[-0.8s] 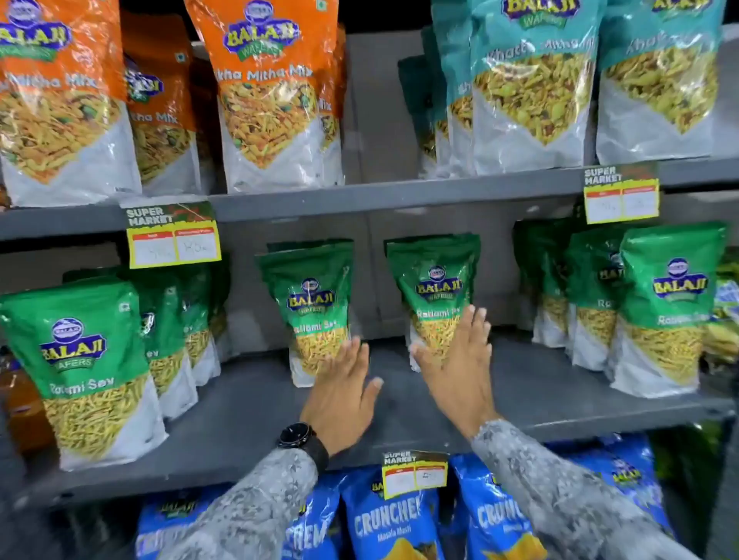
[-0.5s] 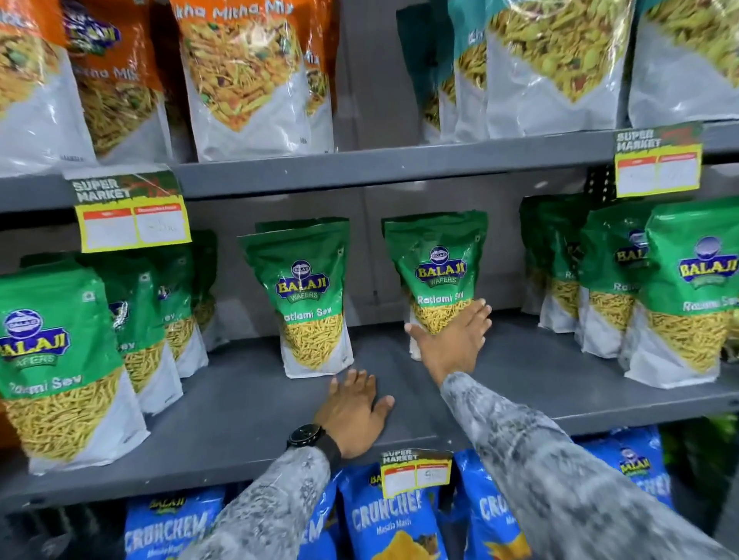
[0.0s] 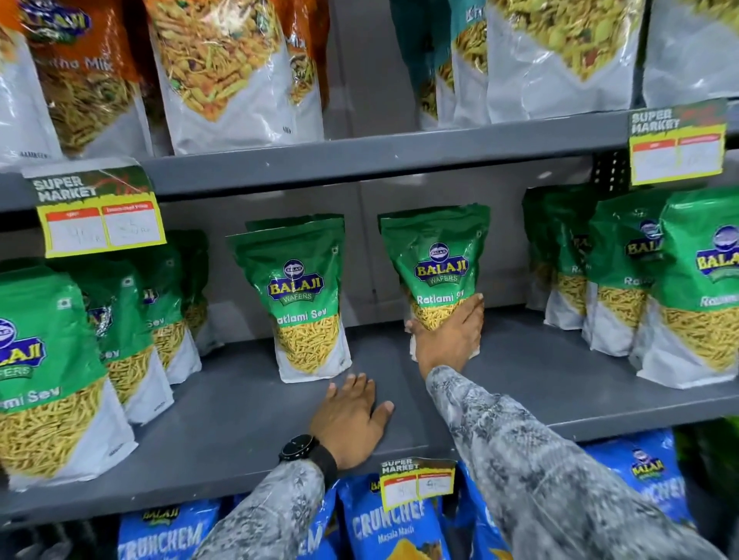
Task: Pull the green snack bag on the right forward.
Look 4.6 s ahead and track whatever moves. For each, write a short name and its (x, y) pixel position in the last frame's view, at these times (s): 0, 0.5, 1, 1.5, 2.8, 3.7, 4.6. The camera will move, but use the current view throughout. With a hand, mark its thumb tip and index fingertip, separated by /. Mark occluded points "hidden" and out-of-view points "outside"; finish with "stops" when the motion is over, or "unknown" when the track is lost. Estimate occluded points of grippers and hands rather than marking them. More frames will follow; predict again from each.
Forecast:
green Balaji Ratlami Sev bag: (440, 283) (457, 298) (487, 316) (502, 325) (489, 319) (484, 312) (480, 316)
left hand: (388, 402)/(371, 378) (388, 402)/(371, 378) (387, 402)/(370, 379) (386, 402)/(371, 380) (386, 402)/(370, 380) (387, 402)/(371, 379) (241, 398)/(240, 388)
right hand: (406, 322)/(482, 303) (419, 342)/(504, 318) (440, 370)/(541, 336) (450, 381)/(558, 344) (462, 393)/(542, 350) (458, 383)/(534, 343) (289, 377)/(353, 327)

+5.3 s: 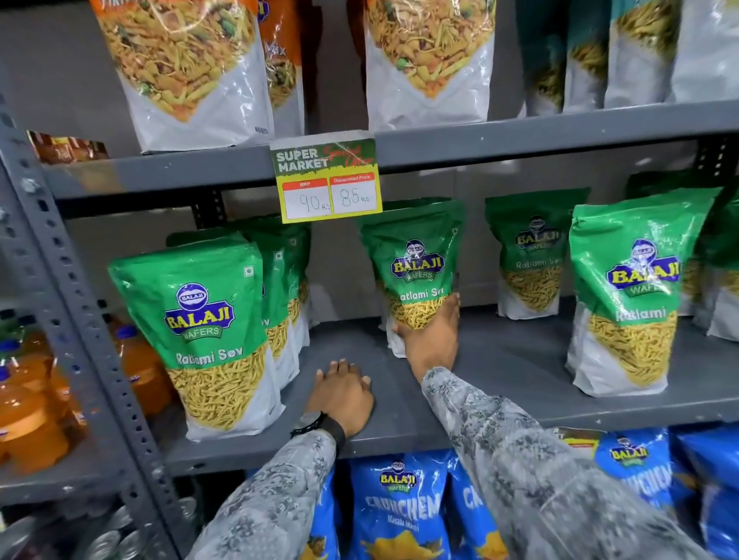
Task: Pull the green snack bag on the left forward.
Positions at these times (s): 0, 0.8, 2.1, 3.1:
green Balaji Ratlami Sev bag: (417, 278) (427, 303) (436, 326) (426, 314)
right hand: (392, 325)/(460, 300) (403, 365)/(482, 326) (420, 423)/(524, 372) (407, 390)/(482, 346)

